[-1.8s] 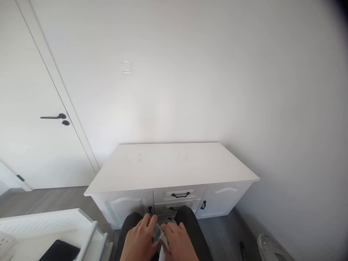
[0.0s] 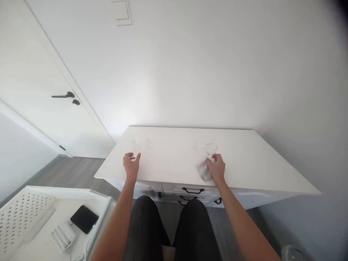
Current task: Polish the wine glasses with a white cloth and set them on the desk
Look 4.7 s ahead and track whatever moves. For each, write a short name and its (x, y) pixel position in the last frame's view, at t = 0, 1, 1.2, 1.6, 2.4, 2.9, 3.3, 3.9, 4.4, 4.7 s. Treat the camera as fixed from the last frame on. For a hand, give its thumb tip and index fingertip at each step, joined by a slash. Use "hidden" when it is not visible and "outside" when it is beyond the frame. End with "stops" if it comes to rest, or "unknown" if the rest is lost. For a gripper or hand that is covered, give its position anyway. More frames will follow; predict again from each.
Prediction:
white cloth: (204, 170) (183, 193) (157, 232) outside (196, 229) (169, 248) (170, 251) (172, 256) (173, 260) outside
clear wine glass: (135, 144) (150, 212) (146, 219) (135, 233) (154, 223) (155, 236) outside (158, 254) (158, 248) (161, 250)
left hand: (139, 153)/(135, 153) (162, 216)/(163, 208) (156, 229)/(161, 208) (143, 254)/(147, 232) (153, 240)/(151, 226) outside/(155, 231) outside/(159, 250) (147, 234)/(139, 244) (144, 232)/(143, 234) (149, 242)/(146, 250)
right hand: (207, 159)/(211, 157) (192, 189)/(191, 185) (160, 238)/(164, 224) outside (198, 237)/(201, 221) outside/(170, 229) unknown

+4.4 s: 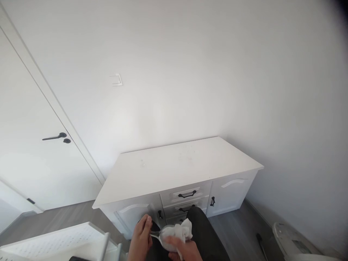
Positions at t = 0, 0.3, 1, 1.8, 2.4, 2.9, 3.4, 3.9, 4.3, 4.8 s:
white cloth: (178, 233) (178, 236) (175, 238) (182, 235) (181, 232) (182, 228) (191, 214) (164, 214) (180, 216) (185, 227)
clear wine glass: (166, 237) (168, 239) (165, 241) (170, 236) (170, 236) (171, 236) (169, 230) (168, 223) (168, 229) (172, 236)
left hand: (153, 216)/(151, 226) (157, 224)/(156, 236) (154, 227)/(151, 241) (157, 216)/(154, 227) (155, 219)/(156, 228) (160, 228)/(161, 237) unknown
right hand: (171, 251)/(170, 233) (175, 226)/(178, 228) outside/(172, 236) (170, 255)/(167, 246) (170, 260)/(167, 241) (174, 247)/(170, 229) (182, 234)/(178, 224) (189, 217)/(180, 204) (198, 214)/(186, 207) (200, 210)/(194, 212)

